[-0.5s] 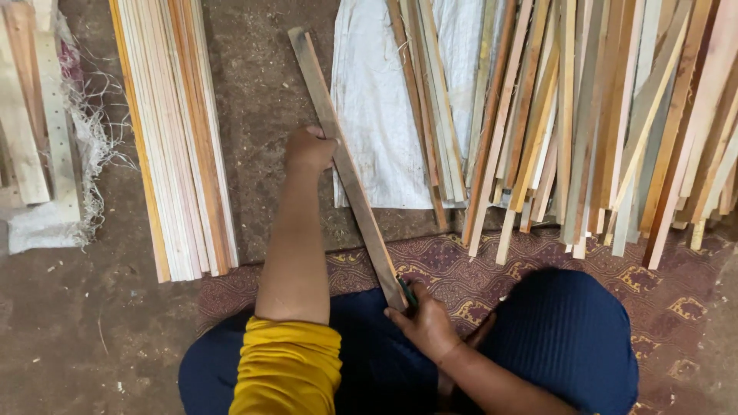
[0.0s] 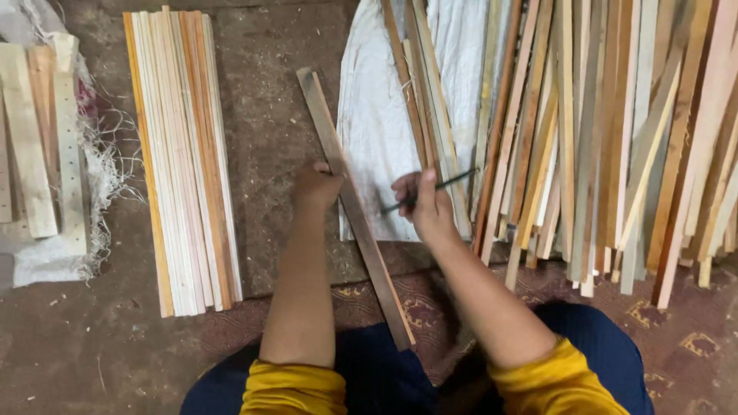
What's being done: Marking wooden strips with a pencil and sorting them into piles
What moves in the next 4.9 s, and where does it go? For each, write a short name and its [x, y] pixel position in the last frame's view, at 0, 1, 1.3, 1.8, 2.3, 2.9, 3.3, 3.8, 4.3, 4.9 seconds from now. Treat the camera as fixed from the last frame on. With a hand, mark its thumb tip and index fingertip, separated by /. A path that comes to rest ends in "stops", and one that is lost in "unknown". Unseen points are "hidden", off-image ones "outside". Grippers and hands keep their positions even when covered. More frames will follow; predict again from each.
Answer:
flat gray-brown wooden template strip: [354, 210] [357, 220] [357, 216] [355, 214] [351, 209] [350, 199] [349, 201] [349, 204] [325, 217] [323, 222]
thin peach-colored wooden strip: [363, 209] [363, 214] [363, 212] [362, 211] [359, 209] [358, 200] [357, 203] [357, 205] [349, 219] [383, 212]
dark green pencil: [429, 191] [349, 87] [351, 94] [372, 153] [391, 208] [419, 280] [435, 326] [446, 369] [449, 294] [443, 325]
left hand: [335, 182]/[333, 175] [333, 174]/[315, 146] [336, 174]/[318, 146] [335, 178]/[317, 146] [333, 179]/[317, 150] [337, 179]/[334, 170] [332, 181]/[331, 173] [330, 182]/[327, 172] [317, 204]/[304, 188] [329, 219]/[309, 204]
right hand: [435, 170]/[396, 187] [328, 85]/[326, 81] [330, 95]/[327, 95] [349, 151]/[346, 150] [367, 205]/[364, 202] [392, 272]/[389, 271] [405, 315]/[402, 317] [419, 359]/[415, 356] [435, 306]/[424, 311] [434, 339]/[446, 329]

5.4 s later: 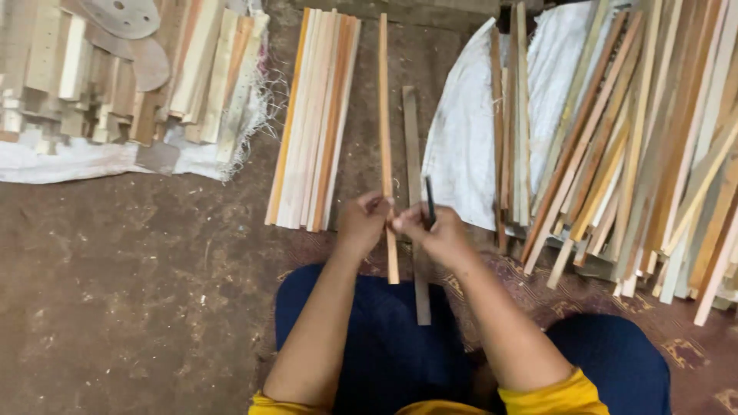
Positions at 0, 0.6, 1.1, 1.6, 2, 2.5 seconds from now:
flat gray-brown wooden template strip: [415, 202] [415, 202] [415, 202] [415, 202] [434, 200] [437, 162]
thin peach-colored wooden strip: [386, 150] [345, 109] [344, 103] [343, 109] [351, 113] [351, 113]
dark green pencil: [430, 202] [362, 108] [355, 107] [411, 201] [431, 244] [443, 201]
left hand: [387, 206]/[387, 198] [340, 192]/[330, 180] [328, 189]/[324, 188] [339, 187]/[331, 186] [360, 198]/[357, 199] [377, 225]/[369, 227]
right hand: [397, 225]/[403, 223] [344, 121]/[347, 119] [338, 121]/[343, 119] [398, 209]/[424, 197] [418, 249]/[441, 241] [437, 218]/[460, 218]

